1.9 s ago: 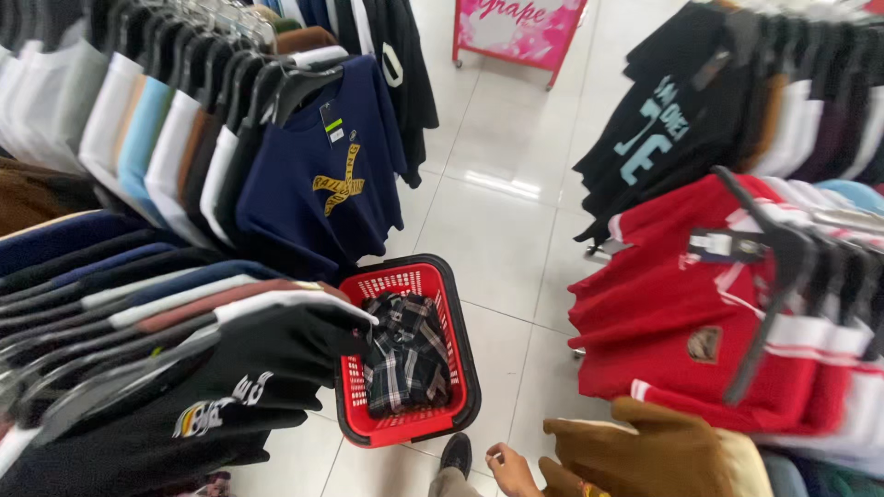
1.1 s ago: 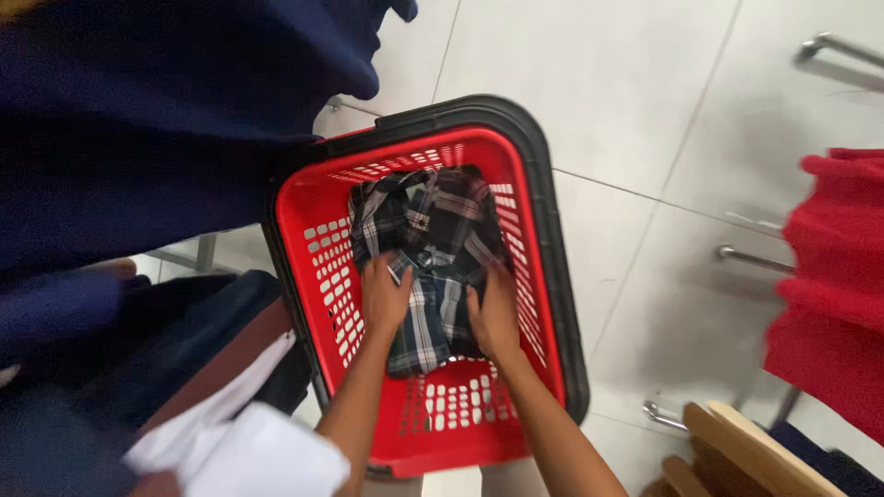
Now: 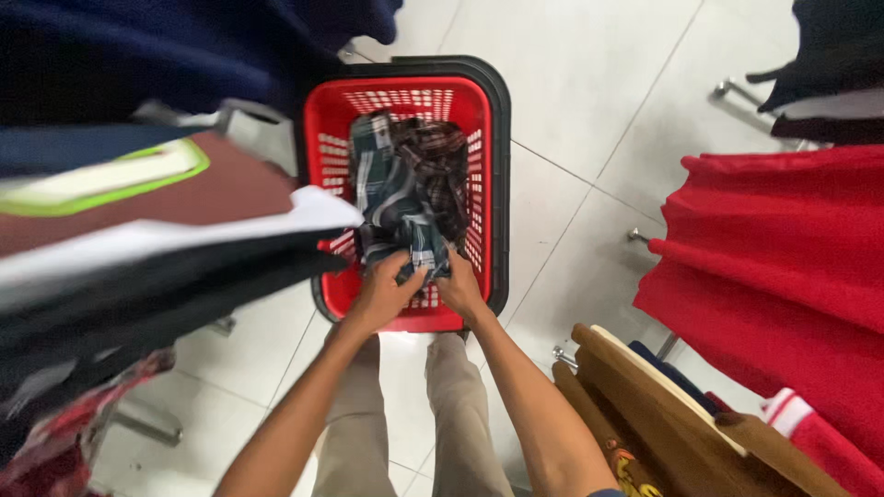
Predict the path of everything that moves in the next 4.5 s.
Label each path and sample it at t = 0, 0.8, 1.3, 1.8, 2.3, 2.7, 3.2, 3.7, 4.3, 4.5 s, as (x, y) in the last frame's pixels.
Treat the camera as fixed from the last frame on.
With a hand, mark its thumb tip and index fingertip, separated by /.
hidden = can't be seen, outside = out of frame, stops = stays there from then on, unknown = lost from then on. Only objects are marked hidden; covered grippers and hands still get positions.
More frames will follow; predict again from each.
green and navy plaid shirt: (396, 214) outside outside outside outside outside outside outside outside outside
left hand: (429, 269)/(425, 267) outside outside outside outside outside outside outside outside outside
right hand: (431, 270)/(429, 237) outside/(338, 491) outside outside outside outside outside outside outside outside

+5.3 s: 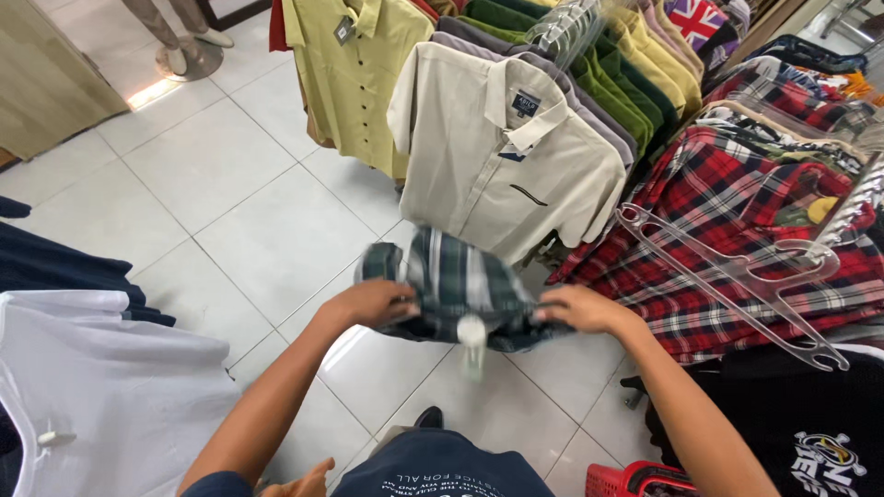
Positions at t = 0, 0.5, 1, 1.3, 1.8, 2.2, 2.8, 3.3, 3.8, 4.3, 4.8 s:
green and navy plaid shirt: (456, 293) (448, 340) (481, 297) (543, 293) (543, 310) (548, 314) (544, 297) (505, 300) (474, 322) (497, 308) (507, 282)
clear plastic hanger: (739, 276) (739, 276) (739, 276) (739, 276) (734, 272) (713, 276) (618, 350) (521, 330) (510, 343) (530, 329) (514, 254)
left hand: (416, 309)/(413, 305) (421, 289)/(416, 288) (466, 268)/(456, 274) (520, 251)/(503, 259) (537, 271)/(529, 270) (539, 278)/(527, 275) (526, 273)/(517, 272) (529, 332)/(524, 333) (454, 289)/(464, 266) (482, 277)/(489, 258) (467, 245)/(462, 224)
right hand: (538, 315)/(538, 317) (520, 290)/(524, 291) (554, 279)/(552, 275) (622, 322)/(616, 308) (821, 298)/(828, 276) (785, 318)/(754, 315) (703, 390)/(681, 395) (539, 363)/(526, 371) (533, 366)/(517, 360) (572, 350)/(573, 328) (628, 318)/(620, 320)

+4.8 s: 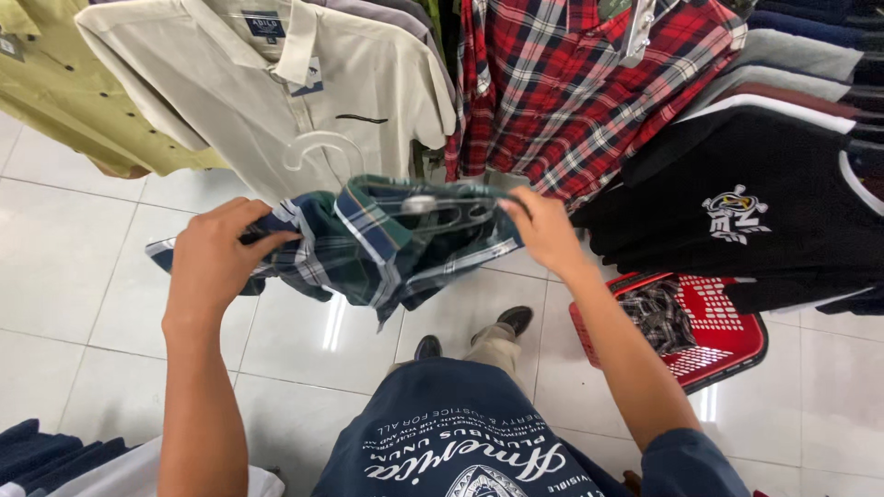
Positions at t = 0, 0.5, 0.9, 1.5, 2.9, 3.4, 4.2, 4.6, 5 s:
green and navy plaid shirt: (366, 246) (459, 243) (542, 216) (564, 159) (557, 152) (558, 163) (522, 183) (522, 183) (533, 178)
clear plastic hanger: (362, 207) (467, 220) (533, 185) (586, 101) (562, 114) (573, 131) (561, 145) stops
left hand: (295, 239)/(274, 219) (428, 242)/(418, 232) (489, 201)/(480, 184) (548, 115)/(542, 94) (463, 127)/(461, 106) (493, 123)/(490, 110) (380, 265)/(370, 264) (432, 301)/(420, 295) (486, 233)/(479, 220)
right hand: (504, 204)/(500, 207) (456, 262)/(462, 263) (626, 239)/(629, 217) (638, 145)/(641, 144) (646, 120)/(632, 105) (647, 134)/(642, 130) (610, 296)/(598, 294) (525, 221)/(541, 218) (525, 217)/(530, 215)

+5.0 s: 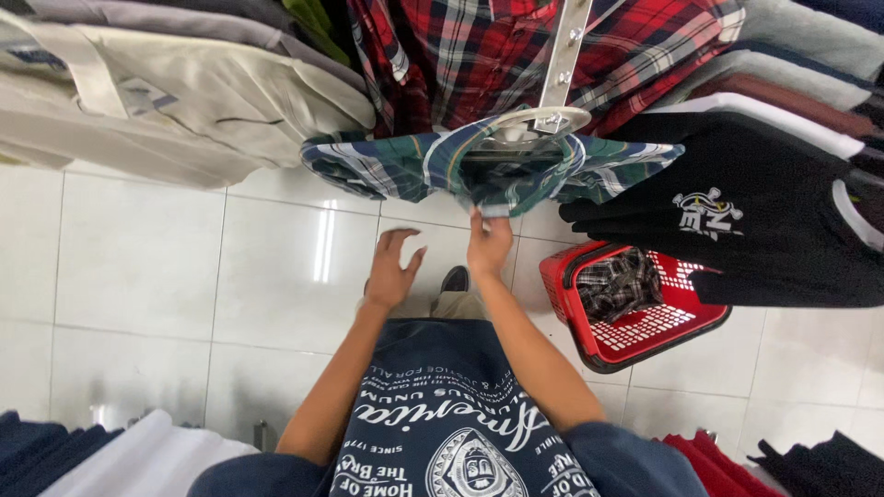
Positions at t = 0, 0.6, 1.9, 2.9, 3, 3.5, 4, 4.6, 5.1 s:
green and navy plaid shirt: (483, 171) (466, 204) (432, 225) (438, 249) (439, 247) (440, 246) (444, 236) (437, 226) (442, 233)
left hand: (424, 247)/(417, 230) (434, 230)/(435, 229) (388, 326)/(393, 322) (406, 346)/(405, 329) (406, 336)/(405, 323) (403, 331)/(402, 318) (404, 334)/(407, 312) (412, 323)/(421, 285) (429, 226)/(435, 223)
right hand: (476, 214)/(482, 210) (443, 308)/(450, 316) (406, 326)/(408, 318) (408, 344)/(407, 352) (395, 347)/(405, 352) (411, 350)/(409, 340) (411, 339)/(406, 333) (454, 296)/(458, 300) (433, 324)/(448, 329)

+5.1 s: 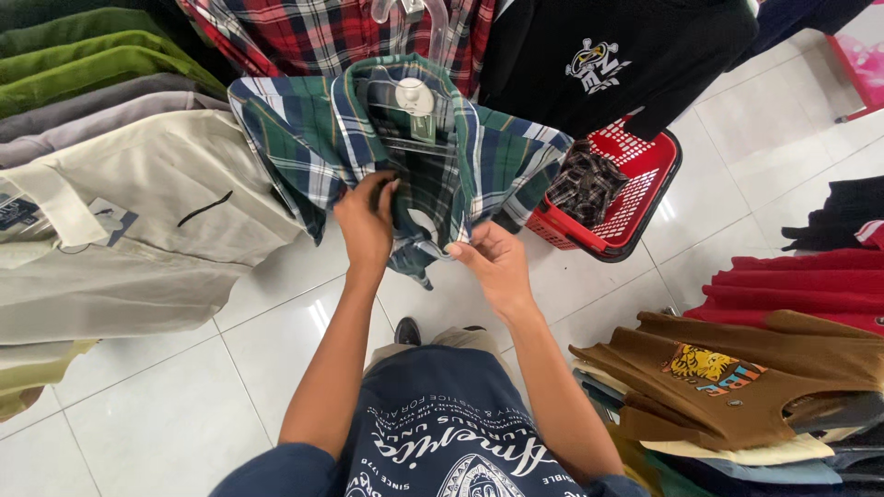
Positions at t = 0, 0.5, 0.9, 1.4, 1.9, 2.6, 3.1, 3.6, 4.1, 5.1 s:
green and navy plaid shirt: (407, 166) (409, 154) (408, 156) (410, 159) (409, 157) (411, 153) (412, 152) (411, 147) (414, 145) (425, 144)
left hand: (396, 179)/(399, 174) (403, 213)/(403, 218) (423, 218)/(428, 211) (420, 220)/(418, 203) (419, 222)/(412, 203) (435, 213)/(420, 197) (430, 208)/(424, 200) (432, 210)/(419, 198) (435, 201)/(418, 191) (443, 164)/(436, 160)
right hand: (449, 248)/(463, 246) (443, 215)/(451, 216) (441, 219)/(439, 217) (435, 222)/(432, 221) (437, 223)/(433, 217) (421, 227)/(434, 221) (429, 225)/(438, 218) (446, 204)/(436, 207) (454, 197)/(449, 191) (464, 181)/(467, 190)

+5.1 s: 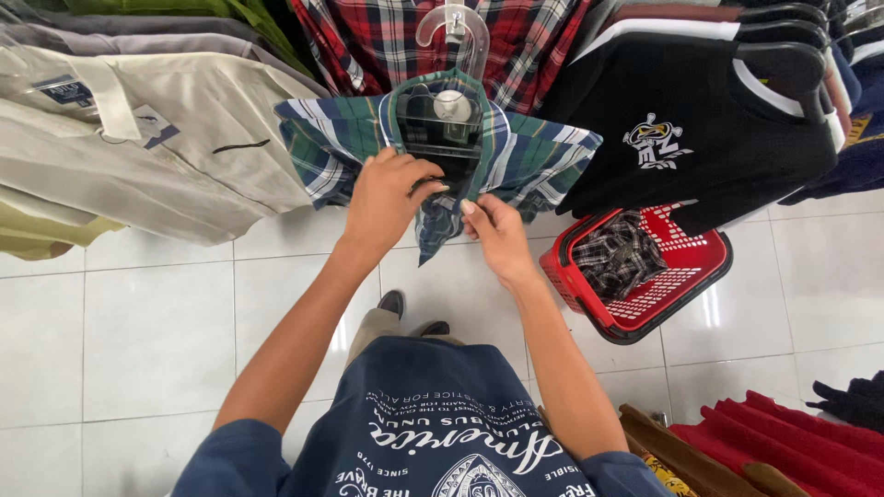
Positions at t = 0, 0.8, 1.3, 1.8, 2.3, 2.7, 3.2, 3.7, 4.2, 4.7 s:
green and navy plaid shirt: (442, 159) (436, 160) (429, 149) (430, 151) (432, 150) (428, 136) (428, 136) (402, 134) (448, 141) (555, 195)
clear plastic hanger: (449, 117) (449, 117) (449, 117) (449, 117) (449, 117) (449, 117) (449, 117) (414, 93) (427, 94) hidden
left hand: (443, 182)/(439, 176) (428, 188)/(432, 183) (414, 179)/(421, 175) (437, 186)/(438, 180) (426, 184)/(420, 156) (396, 203)/(400, 158) (404, 297)/(402, 275) (513, 211)/(509, 196) (493, 196)/(504, 188) (544, 256)/(562, 253)
right hand: (467, 205)/(467, 215) (446, 206)/(443, 206) (440, 204)/(443, 202) (443, 204)/(446, 208) (441, 196)/(443, 197) (494, 223)/(491, 217) (578, 120)/(591, 87) (555, 142)/(566, 150) (593, 162)/(600, 176) (621, 192)/(636, 202)

